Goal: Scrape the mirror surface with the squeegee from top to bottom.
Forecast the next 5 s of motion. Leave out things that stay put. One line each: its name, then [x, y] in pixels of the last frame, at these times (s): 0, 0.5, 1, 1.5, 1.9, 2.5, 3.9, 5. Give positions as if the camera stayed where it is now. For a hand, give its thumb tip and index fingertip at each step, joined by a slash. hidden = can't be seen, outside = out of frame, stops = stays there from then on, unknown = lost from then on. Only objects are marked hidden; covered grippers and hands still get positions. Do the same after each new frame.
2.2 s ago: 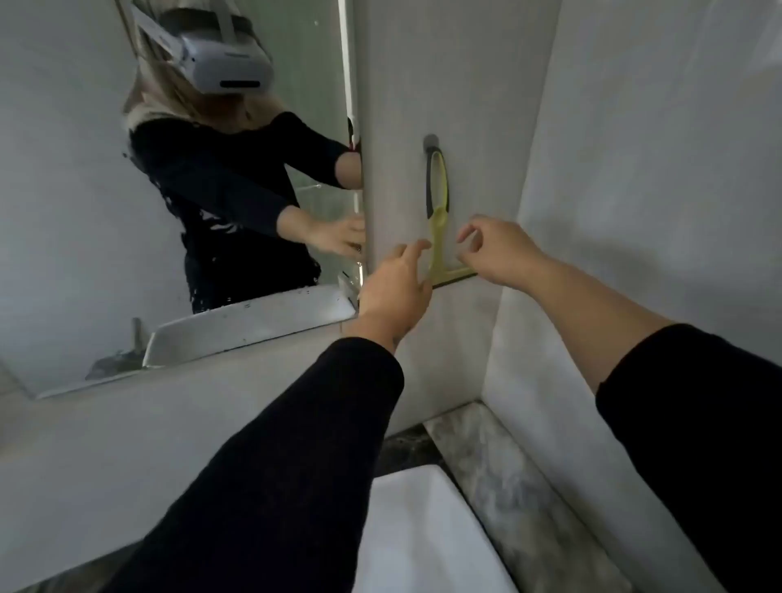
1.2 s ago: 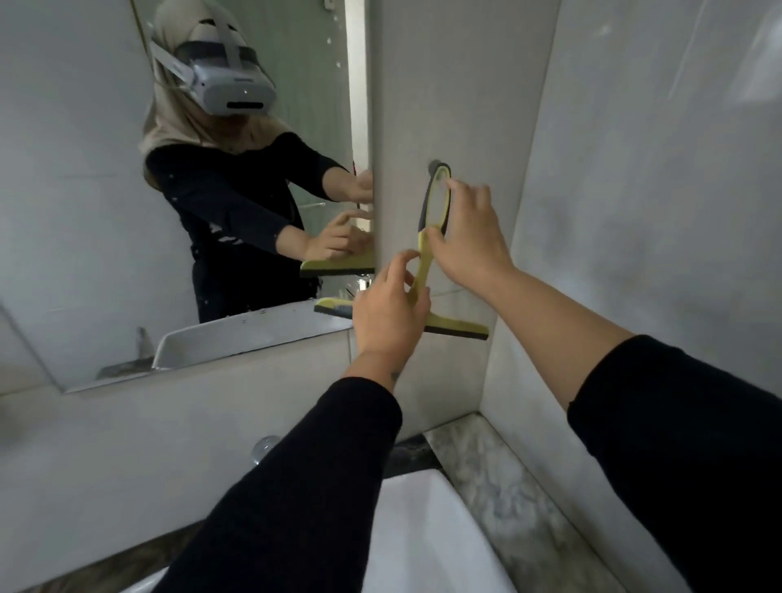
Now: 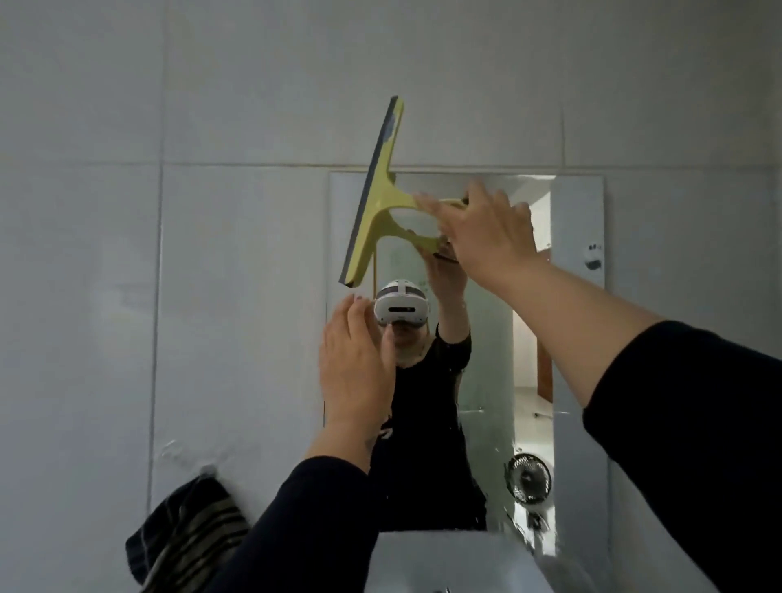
yellow-green squeegee: [393, 197] [354, 171] [428, 194] [548, 196] [571, 219] [462, 242] [563, 309] [434, 357]
left hand: [389, 328]/[365, 297] [397, 322]/[343, 269] [396, 326]/[343, 271] [393, 324]/[341, 271] [394, 326]/[342, 273] [388, 363]/[330, 303] [391, 363]/[331, 306] [353, 379]/[341, 322]
right hand: [451, 217]/[417, 182] [389, 192]/[368, 165] [466, 215]/[440, 185] [577, 227]/[562, 195] [578, 255]/[577, 223] [452, 275]/[467, 244] [562, 346]/[564, 311] [474, 394]/[442, 353]

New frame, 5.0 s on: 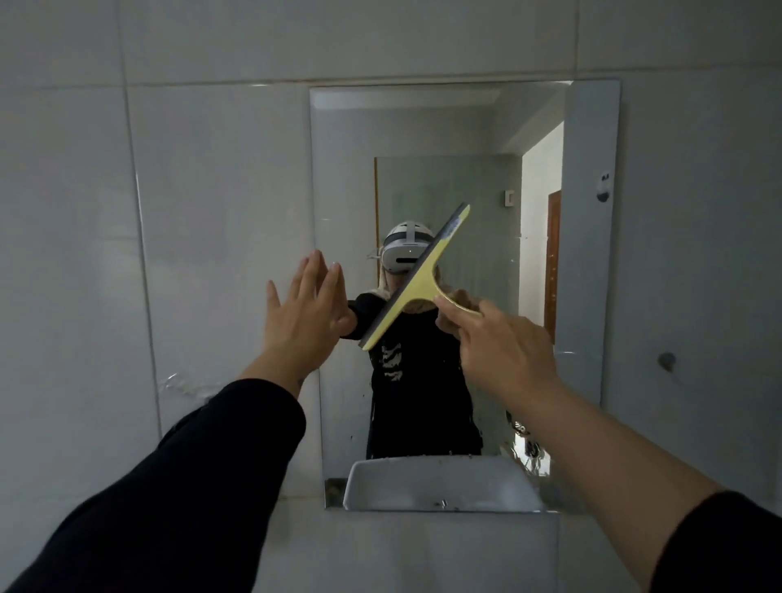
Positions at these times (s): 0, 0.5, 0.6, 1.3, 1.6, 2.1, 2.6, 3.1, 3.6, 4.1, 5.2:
yellow-green squeegee: [425, 287] [512, 305] [526, 308] [467, 360] [443, 360] [405, 378] [517, 380] [582, 409] [478, 443] [390, 465] [554, 477]
left hand: [345, 314]/[331, 256] [335, 332]/[330, 262] [334, 333]/[331, 262] [332, 326]/[331, 259] [356, 291]/[351, 242] [396, 305]/[392, 236] [387, 301]/[391, 236] [387, 368]/[392, 316] [384, 372]/[392, 315] [384, 373]/[391, 317] [463, 446]/[472, 390]
right hand: [467, 323]/[433, 283] [547, 343]/[524, 302] [555, 349]/[537, 305] [461, 404]/[469, 363] [434, 407]/[442, 364] [437, 430]/[411, 379] [555, 422]/[527, 377] [593, 463]/[582, 414] [458, 497]/[474, 453] [400, 532]/[393, 475] [588, 526]/[559, 480]

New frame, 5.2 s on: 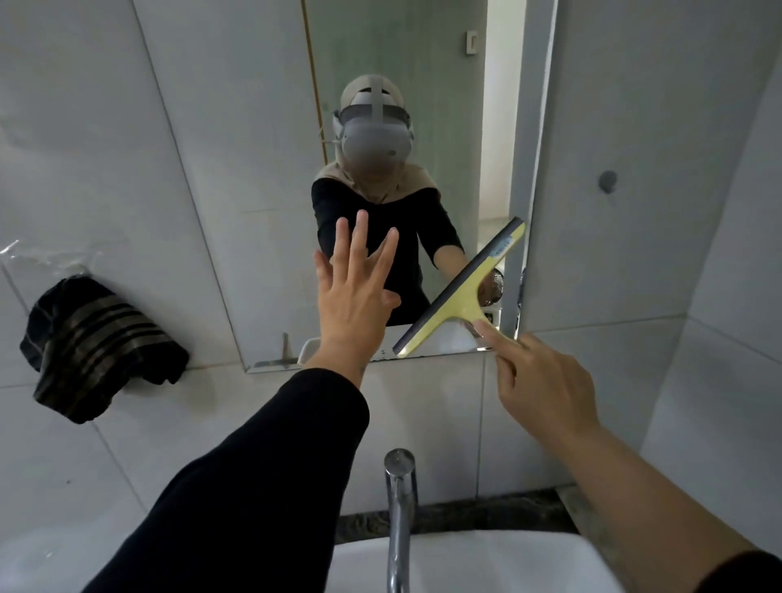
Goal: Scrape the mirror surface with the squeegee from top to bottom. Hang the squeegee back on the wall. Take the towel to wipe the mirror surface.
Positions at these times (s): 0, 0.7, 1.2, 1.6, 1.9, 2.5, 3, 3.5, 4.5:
yellow-green squeegee: [468, 307] [494, 342] [561, 402] [628, 392] [628, 344] [615, 296] [608, 278] [609, 265] hidden
left hand: [384, 295]/[390, 231] [390, 296]/[390, 231] [479, 343]/[488, 281] [581, 402]/[637, 362] [565, 357]/[630, 312] [561, 346]/[603, 278] [570, 346]/[593, 277] [495, 323]/[509, 310] [83, 320]/[53, 291]
right hand: [503, 353]/[478, 314] [501, 395]/[497, 347] [586, 438]/[588, 409] [684, 395]/[664, 368] [674, 323]/[647, 266] [607, 215]/[642, 183] [589, 218]/[609, 192] [514, 273]/[518, 251] [103, 312]/[89, 287]

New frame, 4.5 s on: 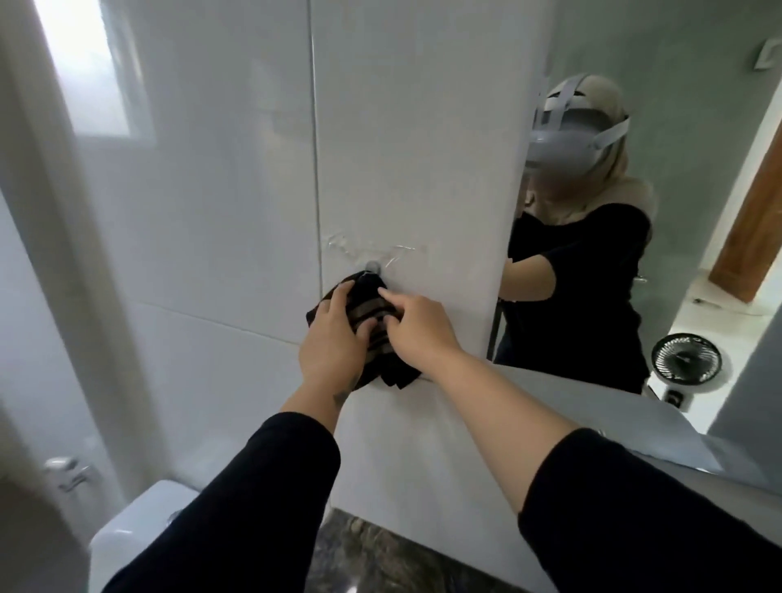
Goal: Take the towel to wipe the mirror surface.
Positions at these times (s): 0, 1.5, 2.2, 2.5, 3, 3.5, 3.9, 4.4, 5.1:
dark striped towel: [370, 330] outside outside outside outside outside outside outside outside
left hand: [368, 312]/[351, 279] outside [642, 37]/outside [642, 38]/outside [637, 41]/outside [640, 50]/outside [640, 48]/outside [635, 51]/outside [584, 53]/outside
right hand: [389, 311]/[378, 283] outside outside outside outside outside outside outside outside

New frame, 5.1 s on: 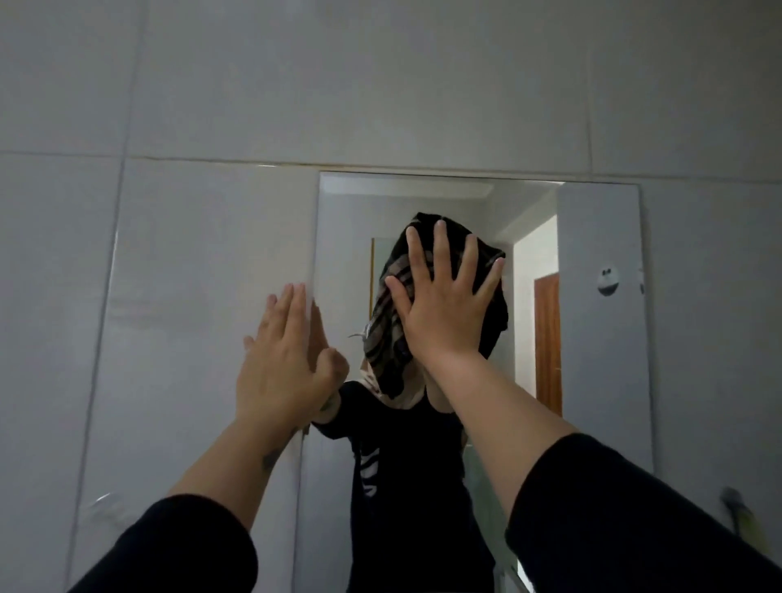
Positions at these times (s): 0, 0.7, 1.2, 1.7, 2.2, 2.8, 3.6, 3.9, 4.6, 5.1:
dark striped towel: [430, 303] [385, 382] [491, 392] [600, 421] [498, 507] [341, 531] [534, 554] outside outside outside
left hand: [331, 342]/[295, 279] [342, 439]/[297, 362] [338, 440]/[297, 363] [340, 445]/[298, 366] [340, 440]/[298, 371] [272, 482]/[270, 421] [312, 535]/[321, 464] [312, 530]/[316, 463] [326, 528]/[320, 465] [327, 572]/[319, 510]
right hand: [392, 277]/[416, 228] [327, 377]/[331, 315] [440, 393]/[450, 331] [571, 397]/[595, 351] [456, 488]/[481, 431] [288, 542]/[288, 468] [484, 548]/[496, 479] [547, 574]/[569, 514] outside/[336, 568] outside

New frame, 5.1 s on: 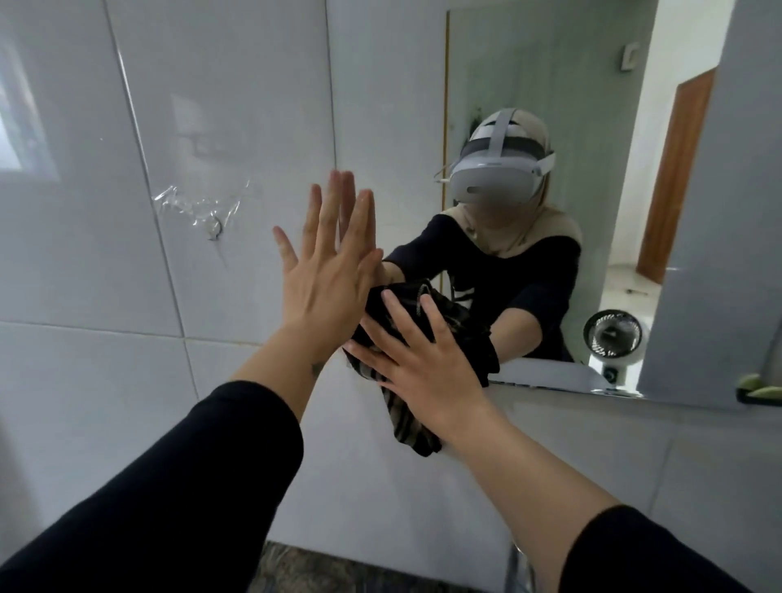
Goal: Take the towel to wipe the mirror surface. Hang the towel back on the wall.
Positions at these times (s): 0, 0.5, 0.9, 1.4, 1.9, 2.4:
dark striped towel: [418, 358] [580, 388] [702, 413] [733, 556] [617, 418] [290, 340]
left hand: [373, 248]/[360, 187] [474, 308]/[480, 251] [518, 330]/[520, 273] [576, 373]/[568, 308] [544, 297]/[535, 314] [256, 258]/[261, 254]
right hand: [385, 377]/[352, 326] [533, 385]/[516, 336] [653, 413]/[678, 347] [703, 505]/[715, 428] [615, 369]/[603, 277] [286, 254]/[280, 245]

